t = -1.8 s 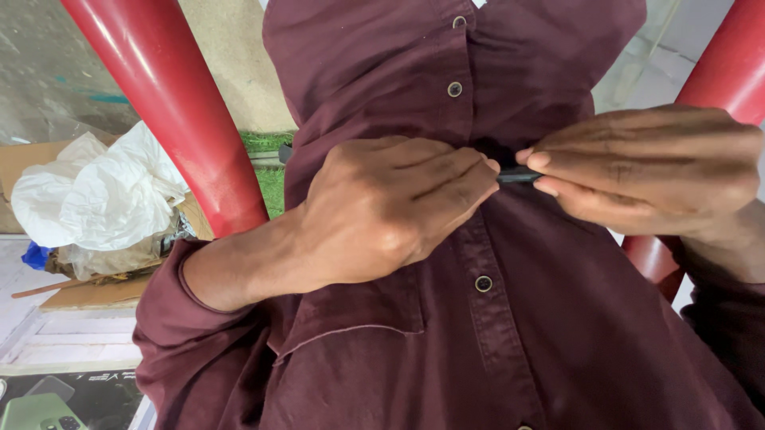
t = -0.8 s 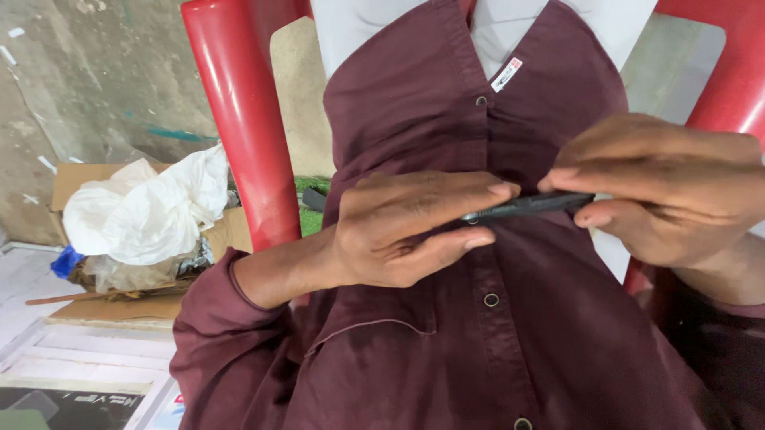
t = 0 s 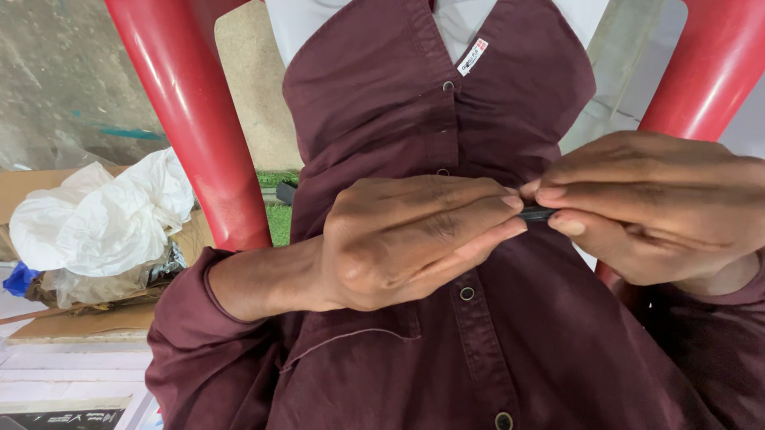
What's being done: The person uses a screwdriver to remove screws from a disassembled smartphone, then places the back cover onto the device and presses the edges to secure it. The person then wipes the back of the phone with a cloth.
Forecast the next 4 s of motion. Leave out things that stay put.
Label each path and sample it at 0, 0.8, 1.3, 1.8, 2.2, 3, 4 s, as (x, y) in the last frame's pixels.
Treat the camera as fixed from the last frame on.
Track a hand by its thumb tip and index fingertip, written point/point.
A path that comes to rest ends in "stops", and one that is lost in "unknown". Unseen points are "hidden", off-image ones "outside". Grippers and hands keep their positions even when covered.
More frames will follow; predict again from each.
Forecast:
black smartphone with gold logo: (534, 215) (462, 182) (446, 204) (450, 210) (448, 215) (488, 202) (508, 216)
left hand: (518, 238)/(510, 204) (411, 193)/(417, 166) (419, 225)/(418, 189) (436, 230)/(430, 202) (434, 230)/(431, 207) (463, 221)/(460, 188) (477, 222)/(477, 199)
right hand: (557, 216)/(558, 191) (508, 194)/(504, 166) (476, 209)/(471, 182) (388, 166)/(414, 158) (393, 199)/(432, 204) (523, 202)/(523, 182) (539, 235)/(539, 207)

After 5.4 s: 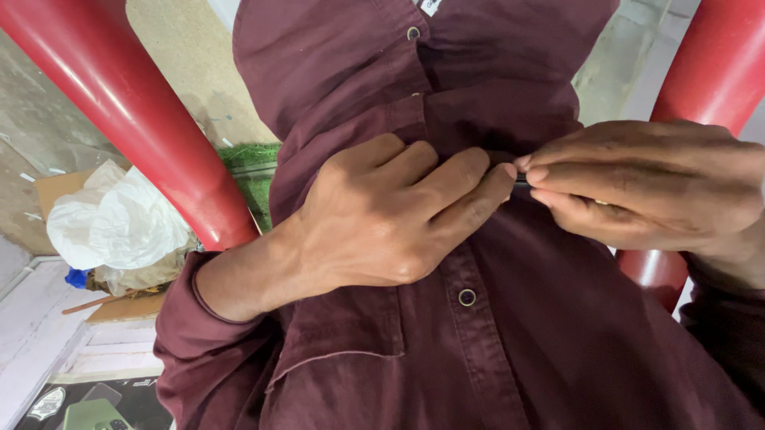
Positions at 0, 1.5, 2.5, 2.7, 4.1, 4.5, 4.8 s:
black smartphone with gold logo: (521, 178) outside hidden hidden hidden hidden hidden
left hand: (472, 202)/(504, 165) outside unknown

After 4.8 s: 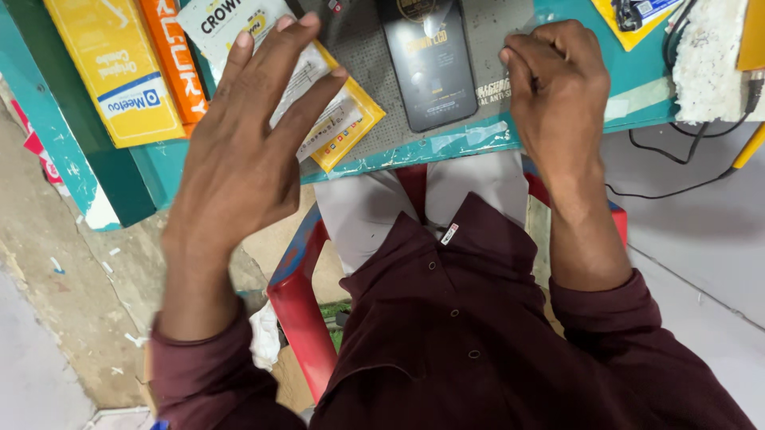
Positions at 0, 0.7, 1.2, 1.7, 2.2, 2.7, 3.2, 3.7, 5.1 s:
white and yellow Crown packets: (282, 69) (260, 60) stops
left hand: (280, 142)/(333, 74) (312, 154)/(324, 117) (343, 131)/(346, 105) (338, 128)/(342, 105) (337, 125)/(342, 101) (338, 125)/(343, 99) (339, 128)/(342, 100) (342, 143)/(342, 120) outside
right hand: (513, 55)/(512, 47) (567, 43)/(565, 37) (685, 48)/(685, 57) (671, 64)/(669, 55) (677, 74)/(676, 47) (670, 89)/(672, 56) (673, 84)/(677, 51) (709, 75)/(713, 59) (537, 40)/(538, 21)

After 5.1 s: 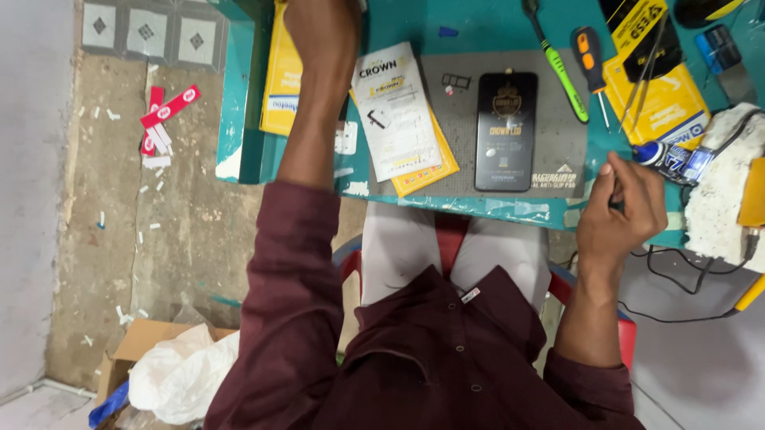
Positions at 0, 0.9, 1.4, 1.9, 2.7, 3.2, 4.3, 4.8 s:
pale green cleaning cloth: hidden (488, 73) (489, 98) (482, 102) (483, 123) (502, 134) (508, 110) (492, 131)
left hand: outside (460, 74)/(463, 64) (451, 84)/(469, 73) (453, 82)/(466, 63) (468, 112)/(482, 104) (476, 113)/(476, 105) (467, 125)/(471, 108) (445, 116)/(467, 115)
right hand: (608, 167)/(614, 154) (497, 77)/(487, 64) (524, 100)/(509, 94) (526, 105)/(514, 92) (498, 109)/(491, 115) (600, 103)/(571, 48) (498, 139)/(578, 77) (506, 132)/(507, 93)

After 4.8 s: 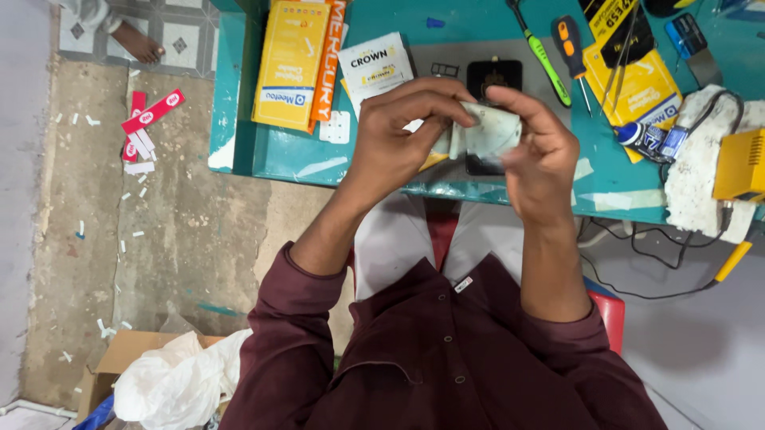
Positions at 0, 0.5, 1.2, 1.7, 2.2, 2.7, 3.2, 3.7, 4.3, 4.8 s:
pale green cleaning cloth: (488, 131) outside outside outside (496, 9) (579, 89) stops
clear plastic bottle: hidden hidden outside outside (487, 2) stops
blue glue tube: (650, 141) (650, 141) (650, 141) (650, 141) (650, 141) (650, 141) (746, 163) outside (702, 36) (705, 34)
small blue cap: (434, 23) (434, 23) (434, 23) (434, 23) (434, 23) (601, 113) (756, 196) outside outside outside
left hand: (442, 117)/(464, 115) outside outside outside outside (469, 70)/(474, 51) (647, 152)/(662, 150) (651, 90)/(651, 90) (590, 51)/(604, 50) (585, 49)/(597, 47)
right hand: (501, 131)/(500, 95) outside outside outside outside/(541, 27) (692, 181)/(712, 171) (689, 215)/(703, 205) (707, 161)/(713, 149) (672, 78)/(678, 61) (668, 74)/(675, 56)

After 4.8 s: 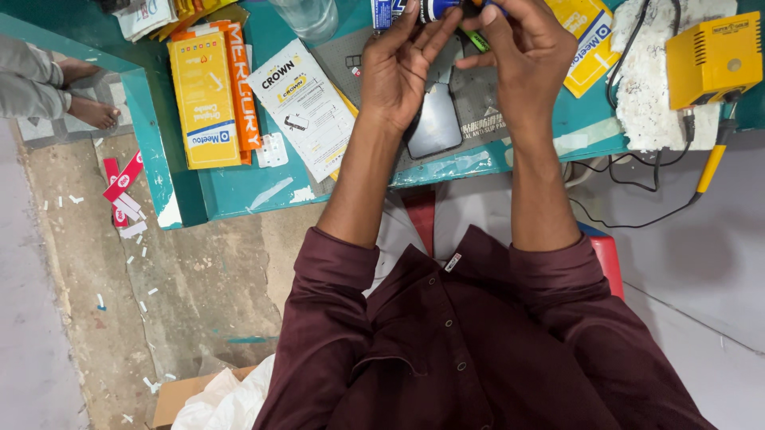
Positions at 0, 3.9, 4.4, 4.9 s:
pale green cleaning cloth: (445, 66) hidden (476, 53) hidden

